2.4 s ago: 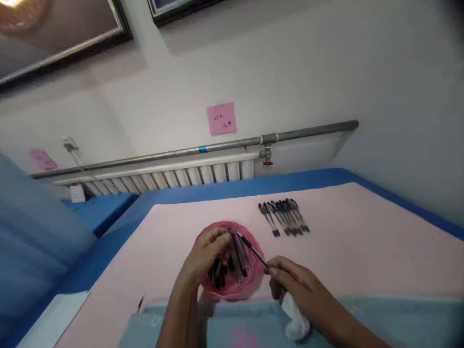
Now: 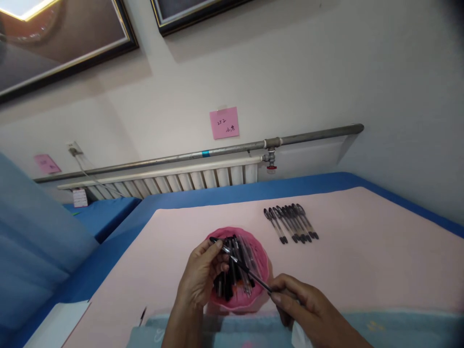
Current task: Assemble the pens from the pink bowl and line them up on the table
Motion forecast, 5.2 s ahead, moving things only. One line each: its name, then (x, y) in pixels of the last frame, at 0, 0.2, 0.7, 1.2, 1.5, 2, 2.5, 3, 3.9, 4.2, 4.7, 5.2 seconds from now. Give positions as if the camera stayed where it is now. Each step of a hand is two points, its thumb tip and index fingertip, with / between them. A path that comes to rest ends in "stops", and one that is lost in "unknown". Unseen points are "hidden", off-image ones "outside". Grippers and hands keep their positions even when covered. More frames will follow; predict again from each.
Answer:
clear pen with black grip: (257, 280) (258, 281) (260, 279) (260, 275) (292, 236) (309, 217) (310, 219) (310, 221) stops
crumpled white tissue: (300, 337) (300, 338) (299, 339) (297, 339) (311, 278) (318, 241) (318, 243) (317, 244) (265, 296) (267, 287) (271, 313) (273, 315)
clear and black pen cap: (220, 246) (219, 245) (234, 254) (242, 255) (278, 218) (299, 209) stops
clear pen barrel: hidden hidden hidden hidden hidden hidden hidden hidden (247, 257) (245, 248) (238, 262) (239, 264)
black ink refill: hidden hidden hidden hidden hidden hidden hidden hidden hidden (215, 243) (202, 237) (205, 236)
left hand: (225, 242)/(221, 244) (225, 241)/(222, 243) (239, 246)/(235, 251) (253, 253)/(247, 263) (237, 244)/(237, 250) (201, 242)/(203, 245) (209, 252)/(211, 254) (222, 267)/(224, 266) (221, 264)/(223, 266) (220, 246)/(218, 248) (209, 235)/(206, 238) (211, 236)/(208, 239)
right hand: (270, 289)/(272, 300) (270, 289)/(271, 300) (271, 290)/(273, 302) (272, 288)/(274, 303) (301, 246)/(298, 251) (317, 221)/(316, 229) unknown

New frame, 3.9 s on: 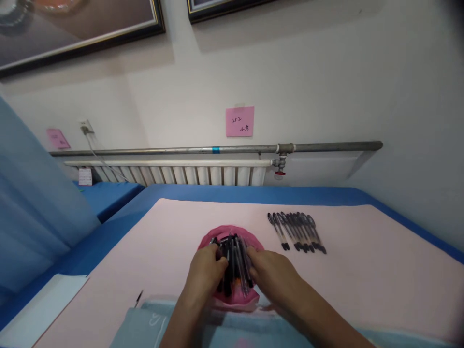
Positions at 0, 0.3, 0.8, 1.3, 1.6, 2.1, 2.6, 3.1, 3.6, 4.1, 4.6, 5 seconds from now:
crumpled white tissue: (262, 298) (266, 289) (270, 314) (271, 317) (272, 319) (275, 321) (273, 323) (272, 301) (288, 303) (288, 308) (284, 327) (282, 329)
clear pen barrel: (249, 257) (248, 248) (240, 261) (241, 263) (239, 263) (240, 265) (241, 268) (255, 253) (271, 253) (271, 256) (249, 270) (247, 272)
black ink refill: hidden (219, 239) (208, 230) (210, 230) (211, 231) (212, 230) (213, 232) (249, 234) (270, 243) (269, 247) (243, 261) (242, 264)
left hand: (222, 260)/(224, 262) (223, 242)/(221, 244) (215, 230)/(210, 232) (217, 231)/(212, 233) (218, 230)/(213, 234) (218, 230)/(214, 234) (218, 232)/(215, 235) (224, 235)/(226, 237) (220, 271)/(229, 273) (233, 282)/(233, 280) (224, 239)/(219, 237) (231, 241)/(225, 239)
right hand: (255, 264)/(249, 264) (258, 262)/(244, 252) (250, 272)/(244, 274) (251, 272)/(245, 277) (251, 276)/(244, 280) (251, 278)/(245, 282) (251, 278)/(244, 283) (256, 261)/(253, 261) (269, 260)/(268, 261) (269, 264)/(267, 264) (259, 283)/(252, 285) (256, 286)/(250, 289)

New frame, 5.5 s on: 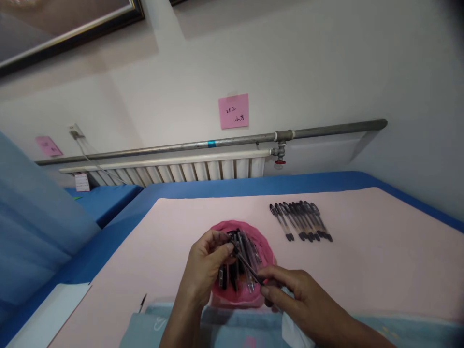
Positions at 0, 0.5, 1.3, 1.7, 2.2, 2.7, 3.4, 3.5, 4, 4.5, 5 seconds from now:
crumpled white tissue: (294, 333) (307, 340) (302, 307) (300, 309) (299, 312) (307, 289) (313, 293) (312, 294) (296, 291) (299, 288) (298, 287)
clear pen barrel: (252, 272) (262, 277) (270, 253) (267, 255) (266, 254) (284, 254) (281, 252) stops
black pen grip with tip: (233, 247) (252, 262) (260, 233) (258, 236) (257, 236) (296, 233) (302, 243) (302, 243) (302, 242) (301, 241) (302, 238)
left hand: (235, 241)/(230, 241) (249, 249)/(244, 250) (225, 262)/(229, 261) (231, 267)/(230, 261) (232, 262)/(234, 262) (262, 258)/(257, 255) (263, 253)/(254, 261) (263, 254)/(254, 261) (265, 252)/(254, 259) (260, 250)/(259, 266) (265, 256)/(259, 267)
right hand: (262, 284)/(257, 289) (262, 281)/(256, 278) (271, 259)/(265, 254) (270, 261)/(263, 255) (269, 262)/(264, 257) (282, 248)/(283, 248) (284, 247)/(287, 244) (284, 247)/(287, 244) (281, 245)/(283, 251) stops

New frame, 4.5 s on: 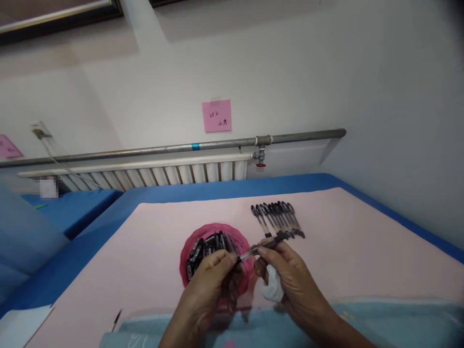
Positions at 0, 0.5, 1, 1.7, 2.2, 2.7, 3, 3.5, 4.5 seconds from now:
crumpled white tissue: (273, 285) (272, 284) (271, 285) (277, 271) (276, 270) (274, 275) (273, 277) (272, 278) (273, 325)
clear pen barrel: (256, 249) (257, 249) (259, 251) (266, 247) (266, 249) (263, 252) (263, 252) (262, 254) (236, 273)
black pen grip with tip: (275, 241) (276, 237) (275, 239) (277, 230) (269, 228) (266, 229) (265, 229) (265, 229) (226, 258)
black pen end plug: (238, 259) (240, 261) (242, 263) (255, 262) (263, 268) (260, 275) (260, 276) (260, 278) hidden
left hand: (238, 252)/(237, 268) (243, 257)/(238, 268) (243, 260)/(238, 268) (192, 236)/(193, 241) (194, 249)/(202, 249) (204, 247)/(209, 243) (206, 248)/(209, 246) (209, 248)/(214, 245) (216, 247)/(218, 249)
right hand: (258, 244)/(261, 247) (258, 244)/(260, 249) (257, 246)/(259, 250) (263, 236)/(267, 244) (261, 237)/(266, 245) (257, 242)/(263, 249) (257, 242)/(264, 250) (256, 243)/(264, 251) (239, 279)/(241, 293)

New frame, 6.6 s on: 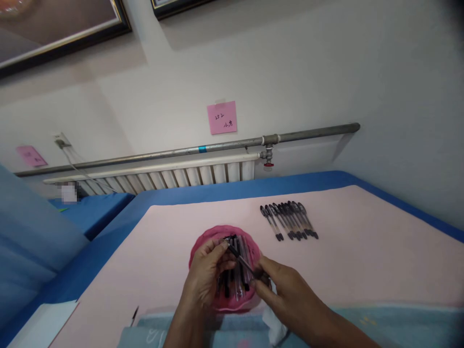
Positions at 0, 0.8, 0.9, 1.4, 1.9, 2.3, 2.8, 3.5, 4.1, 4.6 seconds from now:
crumpled white tissue: (274, 325) (275, 327) (273, 325) (274, 327) (279, 313) (281, 297) (281, 296) (279, 324) (277, 320) (291, 247)
clear pen barrel: (247, 267) (247, 267) (247, 267) (246, 269) (253, 265) (259, 253) (259, 253) (244, 271) (250, 266) (290, 222)
black pen grip with tip: (234, 251) (234, 251) (234, 252) (234, 253) (243, 247) (248, 233) (248, 234) (232, 256) hidden hidden
clear and black pen cap: hidden hidden hidden hidden hidden hidden hidden (217, 235) (235, 244) (281, 208)
left hand: (232, 241)/(228, 243) (232, 242)/(229, 244) (232, 242)/(229, 244) (233, 243)/(230, 245) (219, 237)/(219, 241) (213, 254)/(219, 254) (224, 255)/(231, 249) (220, 236)/(218, 237) (242, 248)/(241, 250) (218, 238)/(217, 238)
right hand: (253, 279)/(256, 285) (252, 279)/(252, 283) (255, 282)/(254, 283) (253, 279)/(254, 289) (255, 270)/(256, 276) (260, 259)/(262, 265) (262, 258)/(263, 266) (251, 281)/(251, 289) (256, 278)/(255, 283) (286, 225)/(284, 225)

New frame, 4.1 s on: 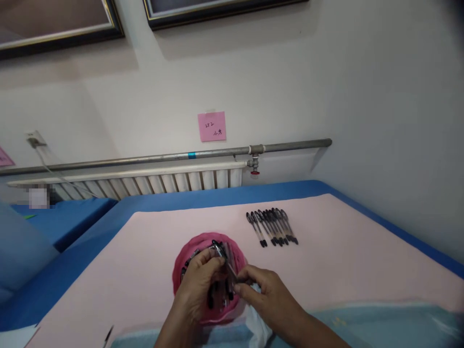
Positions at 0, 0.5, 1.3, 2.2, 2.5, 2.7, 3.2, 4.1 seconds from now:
crumpled white tissue: (257, 327) (273, 253) (268, 295) (245, 310) (246, 301) (252, 302) (246, 331) (244, 337)
clear pen barrel: (233, 274) (272, 228) (263, 236) stops
clear and black pen cap: (219, 251) (264, 215) (255, 219) stops
black ink refill: hidden hidden hidden hidden (202, 252) (196, 250) (186, 243) (188, 243)
clear pen barrel: hidden hidden hidden (229, 261) (234, 260) (232, 254) (217, 276) (215, 278)
left hand: (227, 256)/(226, 257) (203, 246)/(202, 246) (207, 269)/(210, 266) (203, 263)/(207, 269) (205, 253)/(204, 263) (201, 245)/(199, 251) (188, 236)/(186, 240) (189, 235)/(188, 239)
right hand: (238, 285)/(238, 290) (269, 232)/(267, 231) (257, 261)/(259, 271) (238, 273)/(232, 277) (239, 269)/(228, 259) (239, 265)/(233, 265) (229, 293)/(228, 302) (229, 295)/(230, 304)

